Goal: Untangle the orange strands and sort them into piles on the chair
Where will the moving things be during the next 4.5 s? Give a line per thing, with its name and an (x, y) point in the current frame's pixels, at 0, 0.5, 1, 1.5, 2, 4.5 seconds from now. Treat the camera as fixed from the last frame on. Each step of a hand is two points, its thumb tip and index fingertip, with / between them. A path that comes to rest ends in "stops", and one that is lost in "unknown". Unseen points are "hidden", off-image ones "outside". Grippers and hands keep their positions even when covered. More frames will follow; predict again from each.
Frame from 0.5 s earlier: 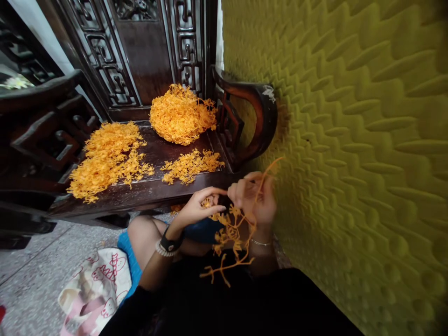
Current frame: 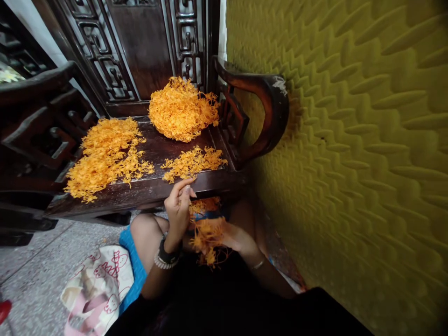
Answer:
long branched orange strand: (210, 239) (220, 212) (211, 218) (195, 209) (199, 205) (231, 228)
left hand: (187, 187)/(193, 182) (145, 186)/(150, 178) (203, 205)/(204, 207) (190, 199)/(190, 201) (194, 202)/(195, 205) (223, 251)/(219, 274)
right hand: (222, 217)/(197, 229) (222, 191)/(207, 224) (215, 194)/(190, 211) (231, 241)/(224, 259) (193, 212)/(196, 210) unknown

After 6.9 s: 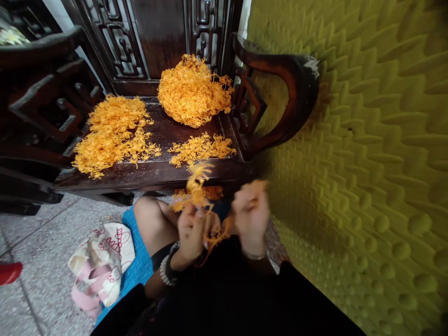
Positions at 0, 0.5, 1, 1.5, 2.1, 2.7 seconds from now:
long branched orange strand: (203, 205) (215, 199) (209, 199) (197, 201) (166, 209) (163, 213)
left hand: (203, 208)/(209, 209) (205, 200)/(210, 197) (204, 192)/(203, 203) (193, 193)/(193, 201) (161, 200)/(164, 213) (153, 202)/(163, 212)
right hand: (266, 187)/(252, 206) (230, 189)/(227, 179) (222, 198)/(222, 209) (226, 196)/(219, 206) (210, 202)/(212, 199) (206, 196)/(207, 195)

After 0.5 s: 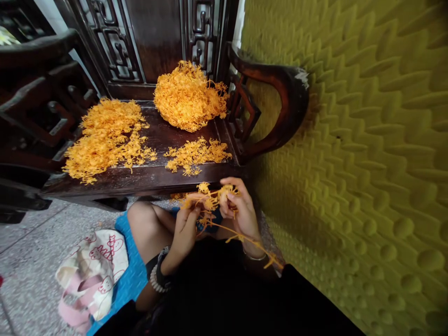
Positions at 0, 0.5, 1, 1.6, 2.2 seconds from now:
long branched orange strand: (211, 203) (205, 203) (193, 206) (162, 215) (159, 219)
left hand: (201, 205)/(207, 201) (200, 196)/(199, 208) (189, 198)/(189, 205) (156, 206)/(159, 219) (147, 207)/(158, 218)
right hand: (226, 194)/(223, 183) (218, 203)/(218, 214) (221, 201)/(215, 210) (206, 205)/(208, 203) (202, 200)/(203, 199)

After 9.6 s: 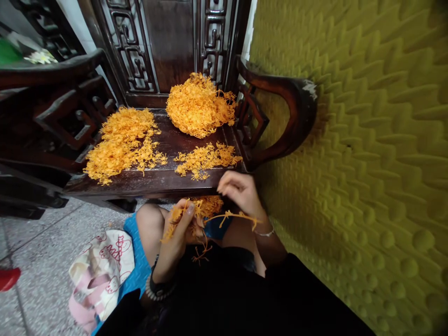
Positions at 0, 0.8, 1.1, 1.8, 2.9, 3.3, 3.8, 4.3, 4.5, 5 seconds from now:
long branched orange strand: (193, 217) (204, 229) (197, 223) (193, 219) (216, 217) (209, 219) (219, 222) (218, 217) (211, 216) (241, 206)
left hand: (194, 206)/(196, 213) (196, 218)/(198, 237) (209, 215)/(208, 235) (201, 214)/(203, 185) (223, 224)/(210, 222) (200, 210)/(198, 219) (179, 204)/(183, 196) (200, 226)/(203, 227) (211, 221)/(211, 228) (203, 218)/(211, 227)
right hand: (219, 185)/(219, 189) (244, 154)/(239, 162) (226, 156)/(230, 146) (205, 209)/(205, 222) (217, 196)/(210, 197) (207, 210)/(207, 215) (218, 203)/(216, 219) (214, 212)/(227, 230) (210, 214)/(223, 231) (319, 210)/(301, 240)

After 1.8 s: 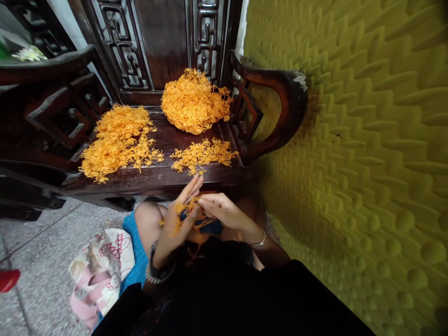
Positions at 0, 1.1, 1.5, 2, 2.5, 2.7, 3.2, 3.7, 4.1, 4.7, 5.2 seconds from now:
long branched orange strand: (189, 213) (212, 211) (206, 213) (215, 215) (213, 209) (207, 209) (235, 198) (233, 208) (238, 200) (259, 186) (255, 181)
left hand: (197, 207)/(199, 180) (219, 218)/(207, 217) (197, 204)/(196, 214) (176, 199)/(180, 192) (196, 218)/(200, 221) (207, 214)/(207, 221) (200, 212)/(208, 220) (221, 225)/(225, 230) (209, 241)/(204, 258) (197, 210)/(200, 212) (247, 228)/(243, 203)
right hand: (201, 202)/(201, 216) (212, 190)/(207, 192) (203, 205)/(203, 210) (214, 197)/(212, 212) (210, 205)/(223, 222) (206, 207)/(219, 223) (307, 196)/(291, 226) (258, 185)/(250, 210) (327, 183)/(298, 209) (380, 146)/(328, 177) (360, 134)/(322, 170)

